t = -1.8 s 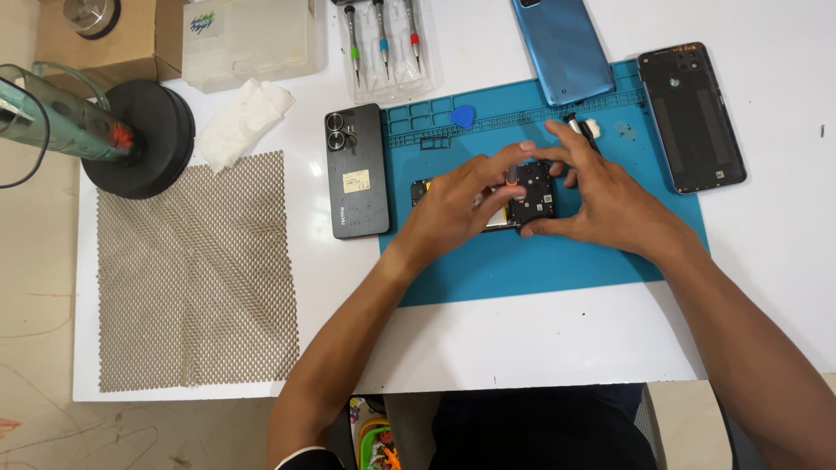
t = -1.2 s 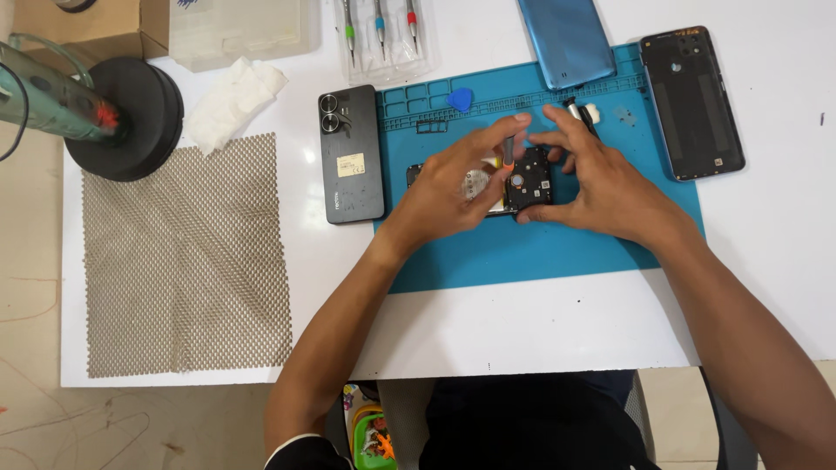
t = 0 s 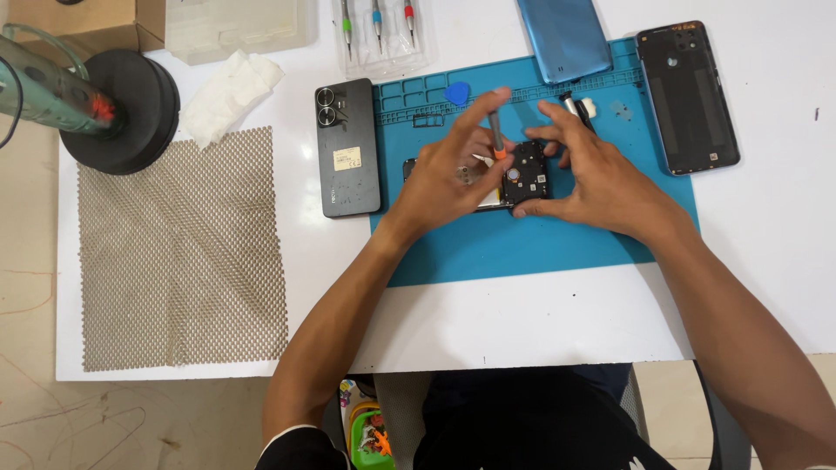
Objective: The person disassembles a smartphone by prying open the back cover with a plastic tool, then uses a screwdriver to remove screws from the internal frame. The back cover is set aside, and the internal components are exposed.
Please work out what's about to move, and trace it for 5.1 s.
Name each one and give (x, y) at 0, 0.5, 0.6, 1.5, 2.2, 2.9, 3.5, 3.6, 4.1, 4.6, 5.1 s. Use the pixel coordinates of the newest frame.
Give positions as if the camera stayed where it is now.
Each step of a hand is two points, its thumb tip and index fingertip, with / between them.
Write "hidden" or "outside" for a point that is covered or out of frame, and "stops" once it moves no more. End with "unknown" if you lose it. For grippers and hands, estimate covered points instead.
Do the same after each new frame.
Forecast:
grey precision screwdriver with orange collar: (498, 140) (514, 126) (516, 130) (510, 126) stops
left hand: (512, 168)/(500, 89) (528, 152)/(503, 81) (529, 153)/(508, 86) (527, 150)/(500, 82) stops

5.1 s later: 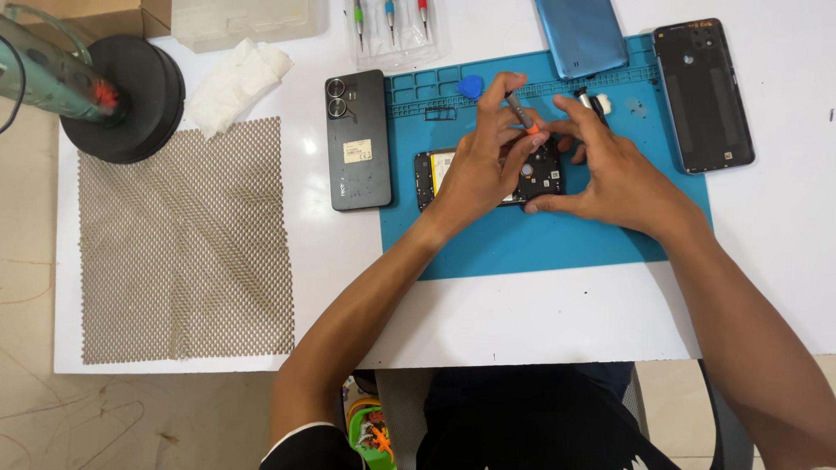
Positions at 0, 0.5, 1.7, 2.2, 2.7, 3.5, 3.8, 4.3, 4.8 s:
grey precision screwdriver with orange collar: (525, 119) (521, 122) (560, 136) (566, 127) (565, 128) (553, 120) (547, 114) (572, 133) (573, 127)
left hand: (540, 140)/(516, 74) (540, 150)/(515, 74) (573, 174)/(586, 98) (573, 142)/(594, 84) (568, 140)/(585, 93) (562, 148)/(568, 70) (561, 139)/(549, 58) (570, 161)/(587, 97) (576, 139)/(591, 90)
right hand: (531, 219)/(559, 98) (529, 223)/(557, 99) (533, 213)/(562, 108) (558, 151)/(584, 92) (562, 155)/(580, 97) (570, 142)/(583, 99) (582, 136)/(591, 97) (578, 154)/(579, 98) (561, 164)/(589, 112)

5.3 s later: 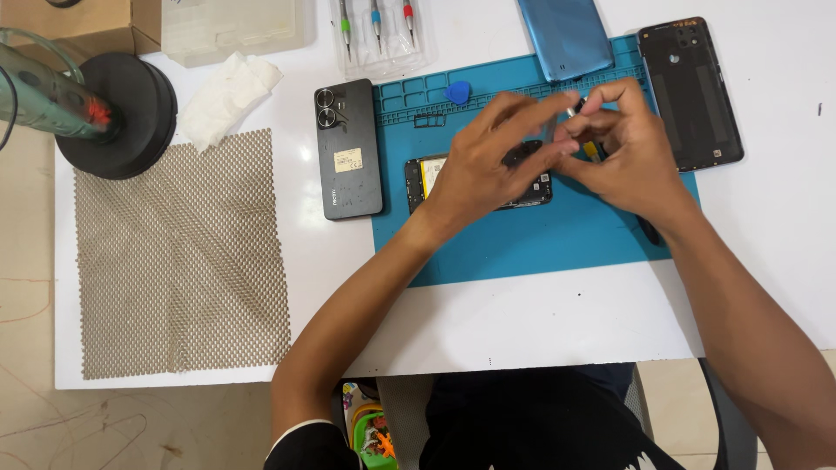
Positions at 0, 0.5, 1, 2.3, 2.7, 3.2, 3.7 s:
grey precision screwdriver with orange collar: (551, 133) (559, 133) (535, 123) (539, 131) (546, 137) (544, 139) (516, 124)
left hand: (568, 154)/(568, 99) (567, 153)/(580, 95) (548, 143)/(550, 74) (545, 153)/(560, 91) (559, 148)/(569, 97) (545, 156)/(571, 97) (530, 150)/(510, 75)
right hand: (550, 157)/(583, 114) (548, 161)/(574, 113) (561, 147)/(573, 110) (558, 151)/(565, 112) (539, 167)/(557, 110) (566, 147)/(571, 106) (527, 224)/(534, 121)

